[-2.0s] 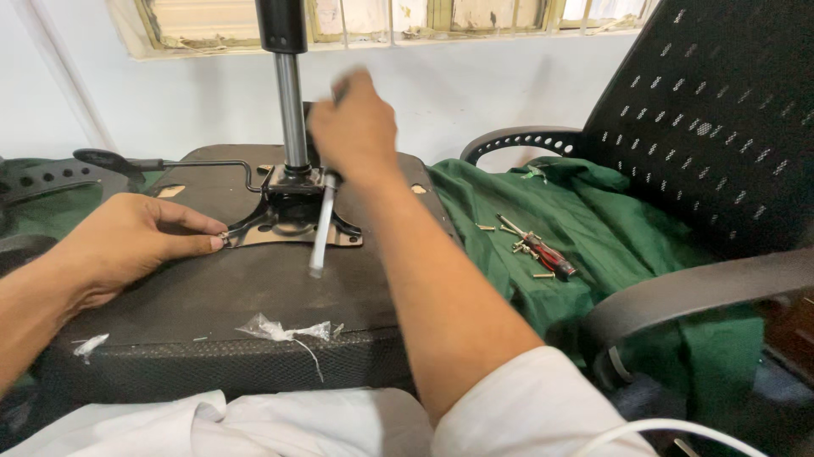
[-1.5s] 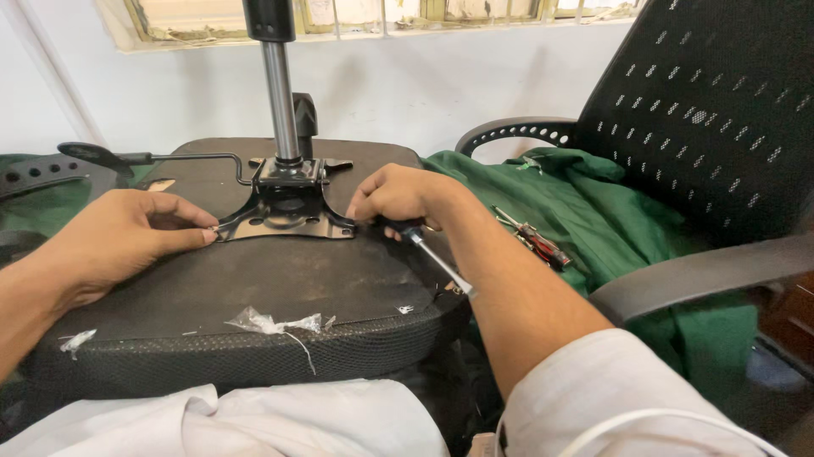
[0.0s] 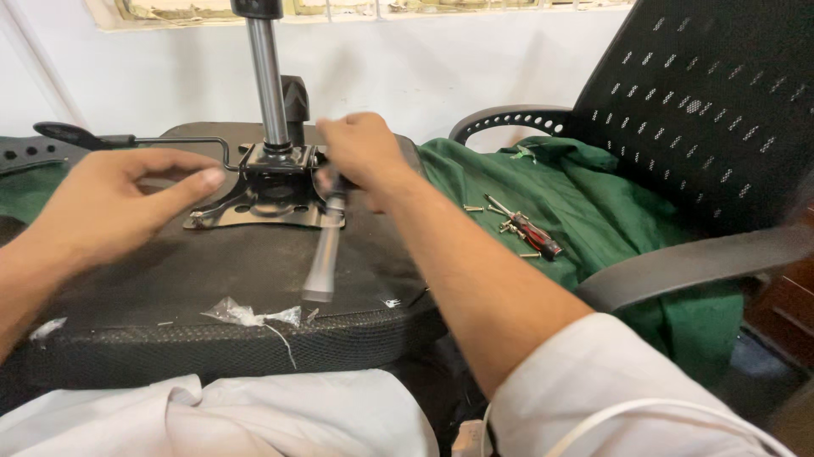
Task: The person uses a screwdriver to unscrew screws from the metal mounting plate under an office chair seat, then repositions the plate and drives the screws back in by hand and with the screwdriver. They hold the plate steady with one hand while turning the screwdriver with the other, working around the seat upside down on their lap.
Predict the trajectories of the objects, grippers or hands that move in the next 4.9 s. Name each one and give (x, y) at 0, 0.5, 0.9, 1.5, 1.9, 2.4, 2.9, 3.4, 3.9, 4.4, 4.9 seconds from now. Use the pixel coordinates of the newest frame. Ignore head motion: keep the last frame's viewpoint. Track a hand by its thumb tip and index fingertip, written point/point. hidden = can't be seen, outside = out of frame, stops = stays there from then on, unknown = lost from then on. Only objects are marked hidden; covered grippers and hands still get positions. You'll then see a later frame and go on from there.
black-handled screwdriver: (336, 206) (193, 169) (186, 175) (187, 179) (176, 177) (172, 176) (174, 176) (175, 176) (173, 174) (169, 172) (177, 175)
left hand: (223, 188)/(213, 184) (215, 191)/(201, 218) (205, 194)/(191, 215) (207, 197)/(198, 214) (199, 197)/(188, 215) (194, 197)/(183, 215) (195, 198)/(182, 217) (196, 196)/(185, 215) (195, 195)/(185, 214) (189, 193)/(189, 204) (194, 195)/(197, 200)
right hand: (322, 125)/(324, 144) (444, 149)/(449, 152) (512, 218)/(518, 209) (377, 180)/(378, 167) (335, 219)/(330, 208) (342, 214)/(335, 203) (341, 217)/(342, 211) (333, 218)/(332, 209) (334, 218)/(328, 210) (335, 210)/(332, 211) (337, 209)/(343, 214)

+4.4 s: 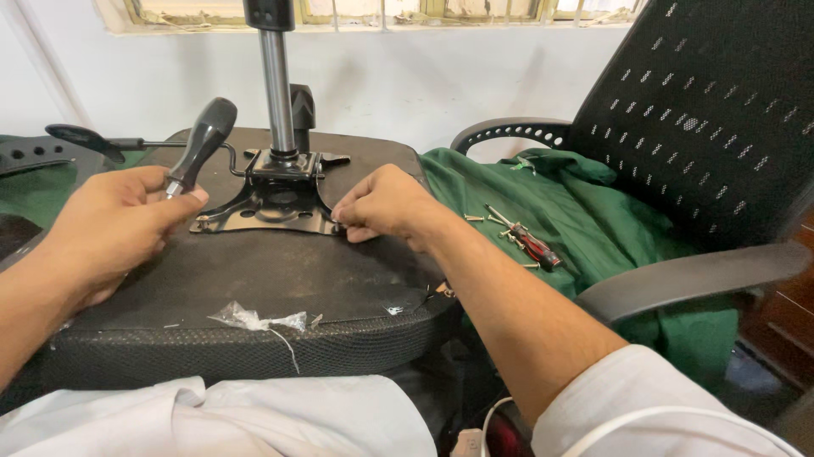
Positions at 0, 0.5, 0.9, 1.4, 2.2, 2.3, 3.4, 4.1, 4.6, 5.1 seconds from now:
black-handled screwdriver: (182, 175) (188, 178) (189, 180) (187, 179) (183, 180) (185, 179) (192, 180) stops
right hand: (342, 215)/(339, 216) (344, 214)/(350, 219) (342, 216)/(349, 221) (337, 221)/(343, 224) (344, 216)/(342, 218) (343, 216)/(343, 217) (351, 225)/(353, 224) (338, 225)/(341, 223) (340, 221)/(344, 220) (335, 226)/(336, 217)

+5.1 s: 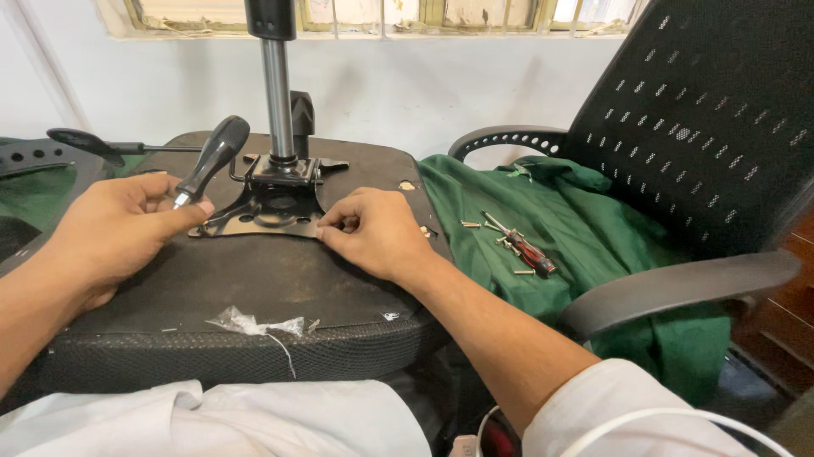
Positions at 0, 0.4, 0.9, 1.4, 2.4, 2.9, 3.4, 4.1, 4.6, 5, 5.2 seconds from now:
black-handled screwdriver: (189, 188) (189, 188) (190, 188) (188, 184) (400, 136) (362, 197) (355, 198) stops
metal mounting plate with gas cylinder: (281, 199) (281, 199) (281, 199) (281, 199) (285, 180) (286, 177) stops
small silver screw: (319, 228) hidden hidden hidden (340, 232) (334, 228) stops
left hand: (203, 211)/(201, 216) (204, 211)/(204, 214) (203, 210)/(202, 214) (203, 207)/(201, 210) (317, 234)/(322, 211) (327, 228)/(336, 218) (323, 231)/(331, 216) (316, 232)/(329, 222) (316, 244)/(335, 224) (326, 246)/(328, 228) (324, 246)/(328, 230)
right hand: (329, 232)/(329, 222) (339, 231)/(343, 226) (338, 231)/(342, 226) (335, 220)/(342, 220) (402, 104)/(439, 87) (347, 219)/(362, 225) (341, 222)/(351, 224) (345, 224)/(350, 225) (342, 219)/(347, 227) (339, 221)/(345, 230) (336, 221)/(349, 230)

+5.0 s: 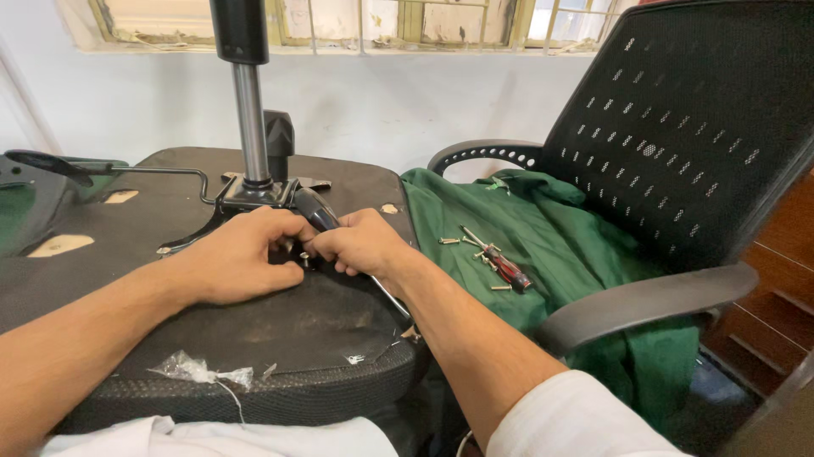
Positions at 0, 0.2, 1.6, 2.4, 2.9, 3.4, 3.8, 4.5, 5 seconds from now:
black-handled screwdriver: (329, 225) (331, 225) (368, 176) (348, 153) (313, 150) (291, 136) (283, 134) (285, 125) (301, 166)
right hand: (317, 246)/(323, 255) (314, 246)/(328, 255) (370, 151)/(371, 156) (327, 139)/(408, 74) (286, 135)/(328, 52) (269, 133)/(279, 44) (252, 133)/(269, 51) (259, 124)/(255, 40) (287, 125)/(287, 44)

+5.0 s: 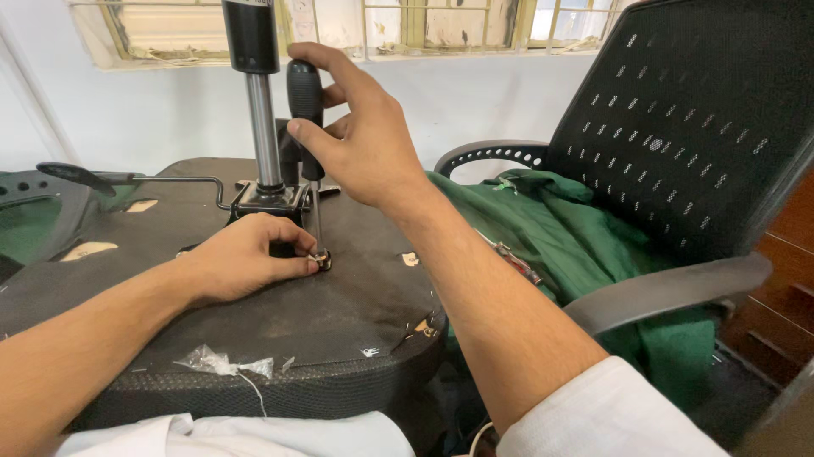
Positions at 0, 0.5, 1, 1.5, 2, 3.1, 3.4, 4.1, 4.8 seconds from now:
black-handled screwdriver: (312, 165) (319, 165) (333, 162) (316, 163) (304, 166) (308, 164) (317, 163) (319, 162) (176, 164)
metal mounting plate with gas cylinder: (270, 203) (269, 205) (269, 203) (270, 202) (270, 204) (266, 225) (269, 227) (269, 224) (234, 242)
left hand: (316, 269)/(313, 258) (314, 269)/(315, 258) (310, 268)/(314, 258) (309, 268)/(317, 255) (305, 266)/(306, 248) (177, 263)/(185, 255) (178, 267)/(191, 256) (174, 264)/(184, 241) (175, 259)/(177, 242)
right hand: (298, 125)/(297, 45) (298, 125)/(300, 46) (316, 133)/(337, 72) (295, 127)/(301, 52) (287, 120)/(276, 50) (285, 121)/(289, 61) (294, 121)/(308, 40) (283, 114)/(294, 42) (135, 122)/(165, 43)

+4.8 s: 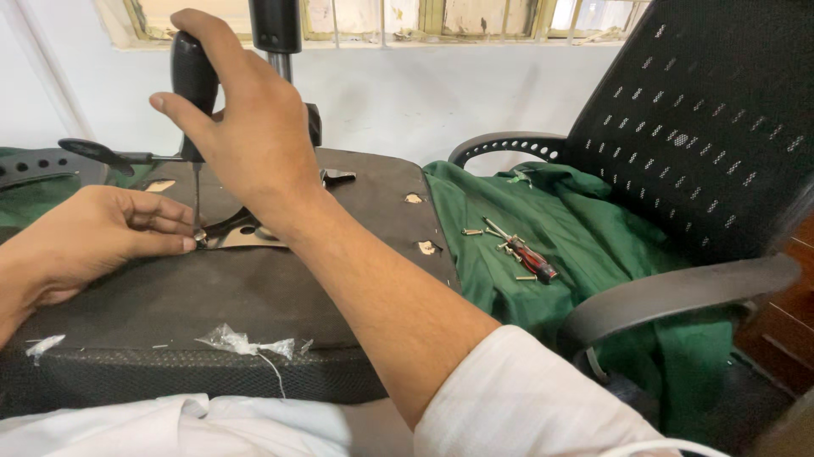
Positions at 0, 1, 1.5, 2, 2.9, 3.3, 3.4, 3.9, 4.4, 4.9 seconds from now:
black-handled screwdriver: (193, 145) (154, 147) (107, 103) (110, 90) (129, 91) (123, 95) (117, 90) (135, 98) (151, 112) (160, 99)
right hand: (154, 101)/(185, 21) (103, 115)/(81, 22) (77, 113)/(27, 34) (81, 95)/(35, 5) (108, 104)/(70, 12) (104, 106)/(53, 11) (94, 101)/outside (95, 100)/(70, 10) (112, 111)/(83, 30) (121, 96)/(119, 9)

